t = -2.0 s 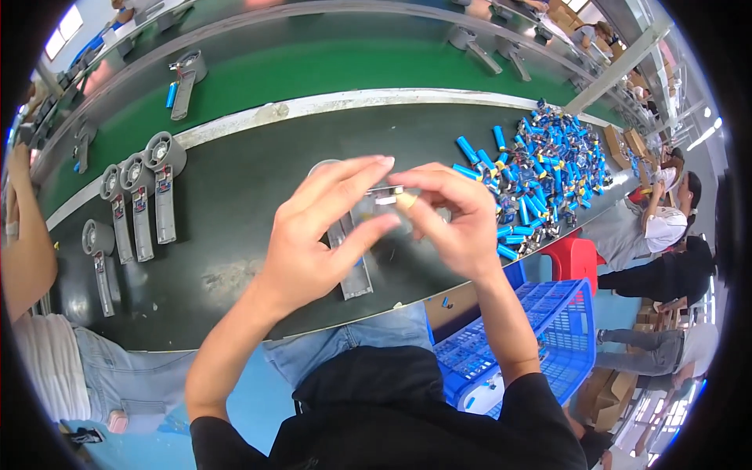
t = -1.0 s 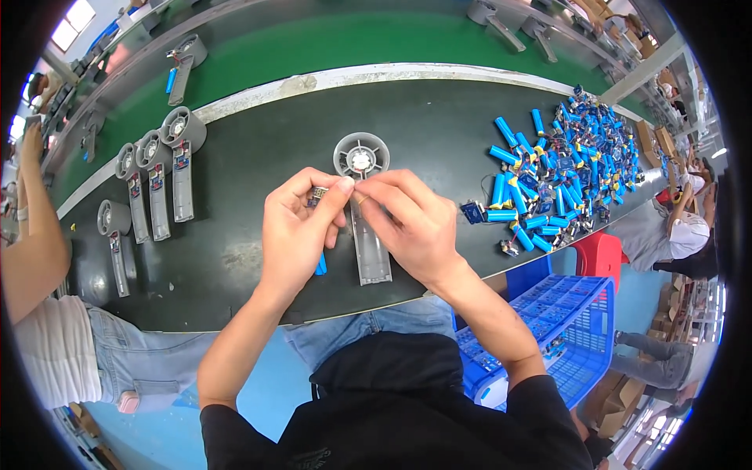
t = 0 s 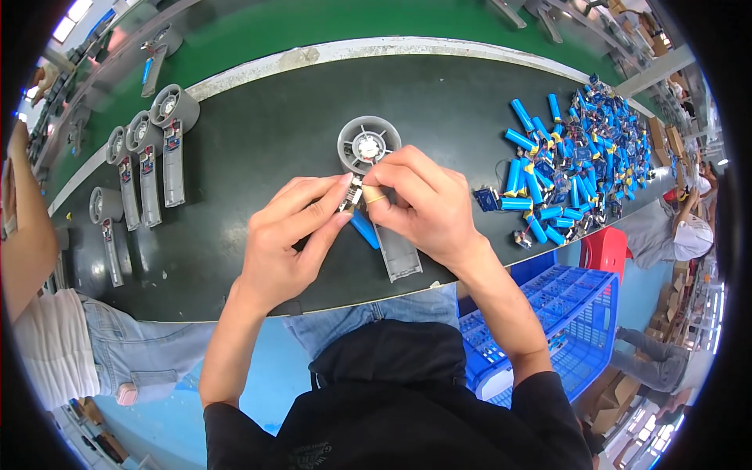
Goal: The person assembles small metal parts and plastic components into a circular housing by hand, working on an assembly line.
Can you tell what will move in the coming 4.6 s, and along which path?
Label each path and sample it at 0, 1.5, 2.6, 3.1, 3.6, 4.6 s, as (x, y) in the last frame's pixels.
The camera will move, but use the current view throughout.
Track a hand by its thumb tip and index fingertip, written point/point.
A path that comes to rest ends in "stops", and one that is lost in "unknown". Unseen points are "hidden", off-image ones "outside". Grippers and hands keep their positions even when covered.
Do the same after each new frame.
gray plastic fan housing: (381, 194) (381, 194) (233, 25) (224, 7) (168, 46) (168, 46)
gray plastic fan housing: (508, 12) hidden outside (394, 68) (370, 188) (380, 200)
blue battery with circuit board: (357, 211) (351, 213) (217, 23) (193, 38) (160, 63) (160, 63)
left hand: (341, 213)/(351, 179) (335, 208)/(354, 178) (235, 23)/(218, 4) (238, 15)/(217, 4) (379, 168)/(367, 108) (353, 209)/(358, 186)
right hand: (371, 186)/(372, 178) (372, 191)/(377, 184) (457, 4)/(466, 22) (425, 107)/(415, 121) (531, 130)/(536, 126) (423, 190)/(415, 170)

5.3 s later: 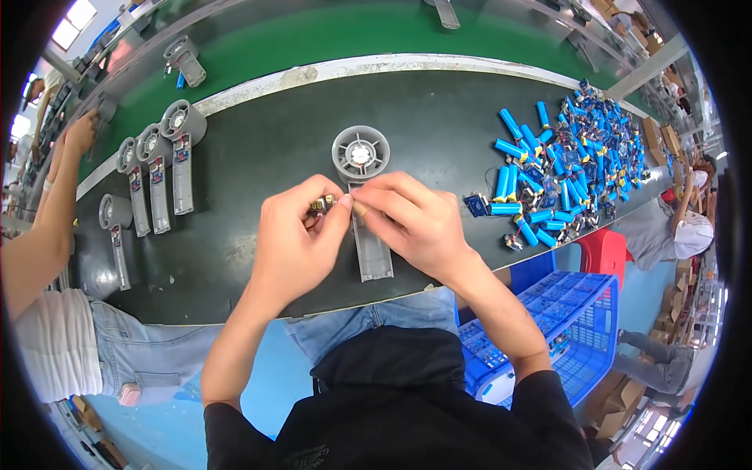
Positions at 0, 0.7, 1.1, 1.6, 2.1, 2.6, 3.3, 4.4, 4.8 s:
gray plastic fan housing: (445, 12) (445, 12) (445, 12) (445, 12) (445, 12) (445, 12) (445, 12) (356, 150) (350, 201)
blue battery with circuit board: (321, 206) (358, 201) (365, 204) (362, 201) (362, 212) (354, 217) (325, 217) (192, 62) (192, 62)
left hand: (343, 199)/(342, 203) (354, 215)/(359, 178) (350, 217)/(364, 182) (350, 217)/(360, 180) (353, 226)/(359, 193) (353, 229)/(360, 199) (363, 231)/(351, 191) (367, 121)/(336, 59) (359, 180)/(348, 124)
right hand: (366, 206)/(361, 193) (377, 200)/(368, 195) (376, 204)/(370, 202) (374, 199)/(367, 198) (376, 209)/(377, 204) (381, 212)/(378, 210) (380, 111)/(385, 94) (392, 206)/(385, 201) (553, 128)/(556, 123)

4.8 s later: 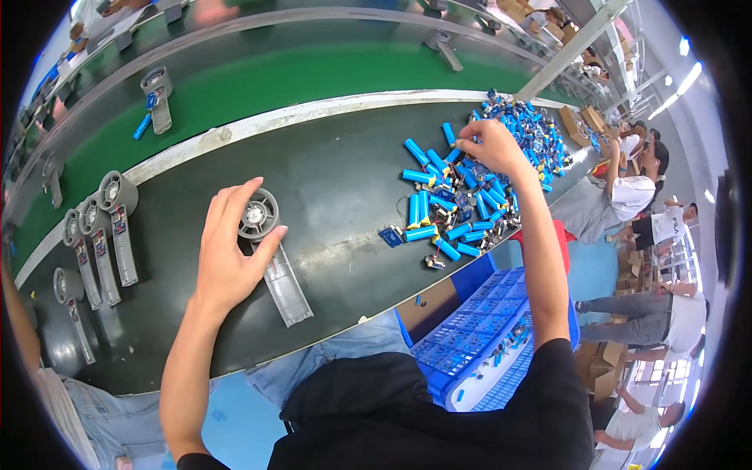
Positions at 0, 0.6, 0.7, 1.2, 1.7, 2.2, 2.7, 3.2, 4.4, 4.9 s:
gray plastic fan housing: (271, 255) (272, 255) (270, 256) (267, 256) (267, 256) (267, 256) (267, 256) (267, 256) (267, 256) (214, 155)
gray plastic fan housing: (445, 49) (445, 49) (445, 49) (445, 49) (445, 49) (445, 49) (445, 49) (445, 49) hidden (368, 41)
blue battery with circuit board: (462, 146) (482, 124) (458, 136) (239, 251) (232, 270) (229, 279) (237, 279) (248, 274) (247, 284) (194, 158)
left hand: (278, 233)/(260, 183) (273, 232)/(259, 182) (272, 230)/(256, 181) (298, 251)/(279, 206) (276, 283)/(269, 274) (257, 266)/(254, 250) (259, 275)/(252, 249) (262, 280)/(260, 252) (265, 281)/(262, 257) (203, 167)/(189, 141)
right hand: (461, 144)/(464, 137) (497, 113)/(493, 103) (474, 132)/(477, 106) (307, 254)/(276, 231) (310, 258)/(294, 245) (277, 256)/(268, 247) (282, 257)/(274, 247) (281, 257)/(279, 250) (287, 253)/(284, 245) (375, 54)/(383, 72)

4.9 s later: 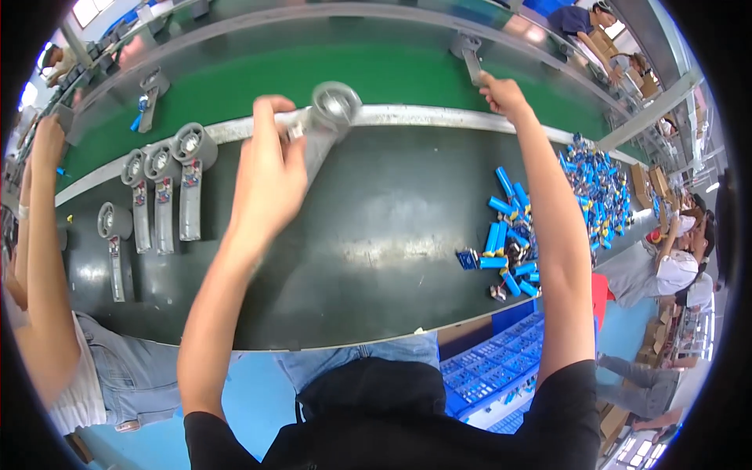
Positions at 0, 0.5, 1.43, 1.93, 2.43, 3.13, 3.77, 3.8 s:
gray plastic fan housing: (315, 135) (285, 58) (165, 80) stops
gray plastic fan housing: (471, 56) (439, 79) (353, 256) stops
blue battery with circuit board: (294, 133) (276, 57) (149, 107) stops
blue battery with circuit board: hidden hidden (546, 193) (550, 192) (556, 172) (278, 269) (304, 262) (305, 263)
left hand: (296, 143)/(285, 113) (280, 65)/(259, 50) (363, 222)/(356, 180) (359, 219)/(355, 181) (359, 217)/(357, 170) (362, 274)/(356, 265) (321, 264)/(323, 241) (319, 263)/(323, 238)
right hand: (475, 71)/(479, 90) (459, 114)/(448, 130) (551, 189)/(555, 185) (556, 190)/(557, 188) (577, 180)/(574, 158) (390, 259)/(382, 242) (354, 248)/(342, 235) (353, 249)/(342, 236)

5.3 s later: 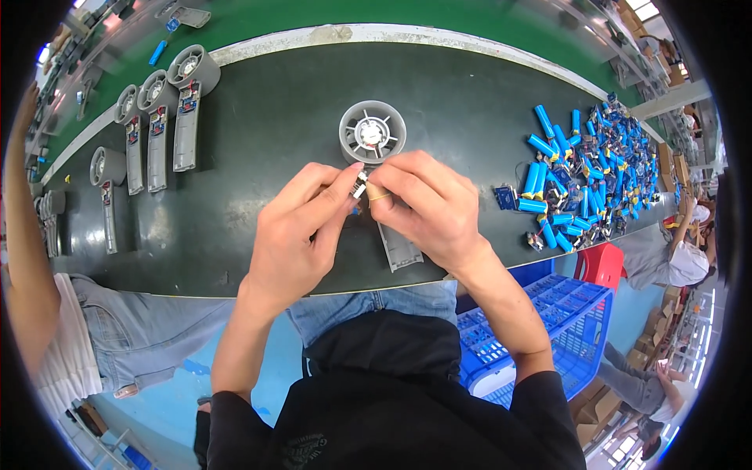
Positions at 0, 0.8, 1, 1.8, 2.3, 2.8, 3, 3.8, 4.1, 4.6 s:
gray plastic fan housing: (383, 186) (359, 76) outside outside stops
gray plastic fan housing: hidden (629, 64) (629, 64) (590, 48) (584, 33) (422, 162) (409, 184) (388, 168) stops
blue battery with circuit board: (357, 192) (329, 73) outside (211, 18) stops
blue battery with circuit board: hidden hidden hidden hidden hidden hidden hidden (575, 131) (549, 115) (573, 120)
bunch of blue batteries with circuit boards: (550, 176) (550, 176) (550, 176) (550, 176) (550, 176) (550, 176) (552, 178) (502, 152) stops
left hand: (343, 200)/(359, 165) (338, 77)/(323, 48) outside (334, 46)/(333, 23) (351, 37)/(349, 17) (386, 95)/(389, 70) (404, 124)/(405, 94) (384, 135)/(393, 76) (388, 139)/(395, 85) (418, 131)/(433, 94)
right hand: (379, 180)/(380, 176) (448, 179)/(452, 159) (432, 190)/(435, 173) (585, 59)/(581, 59) (562, 49)/(557, 50) (477, 192)/(463, 199) (571, 170)/(591, 166) (579, 127)/(584, 120) (549, 105)/(552, 97) (571, 138)/(585, 116)

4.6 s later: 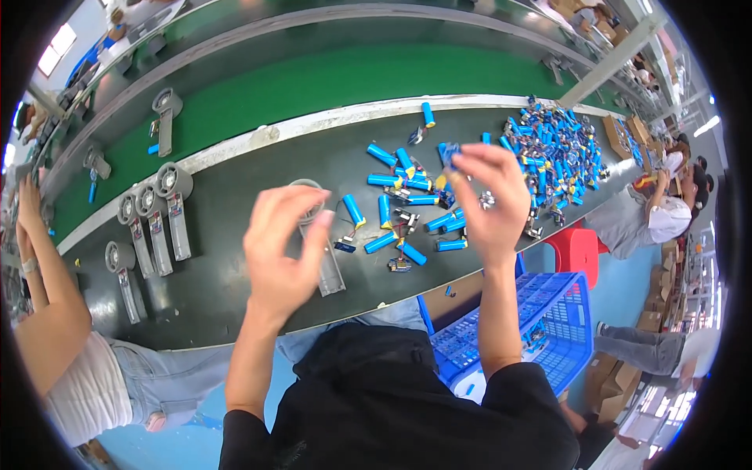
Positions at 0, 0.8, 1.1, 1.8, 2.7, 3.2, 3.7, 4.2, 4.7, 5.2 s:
blue battery with circuit board: (448, 164) hidden hidden (281, 265) (299, 240) (302, 239) (305, 240) (309, 253) stops
left hand: (320, 217)/(321, 192) (315, 263)/(321, 249) (321, 252)/(325, 241) (295, 224)/(300, 223) (302, 250)/(296, 223) (301, 248)/(298, 222) (303, 251)/(301, 225) (305, 256)/(298, 231) (298, 258)/(299, 233) (298, 258)/(303, 235)
right hand: (452, 177)/(454, 159) (358, 241)/(348, 223) (348, 235)/(337, 217) (311, 230)/(307, 218) (309, 237)/(309, 227) (312, 238)/(312, 229) (317, 238)/(314, 229) (317, 240)/(317, 234) (315, 241)/(313, 237) (315, 240)/(312, 237)

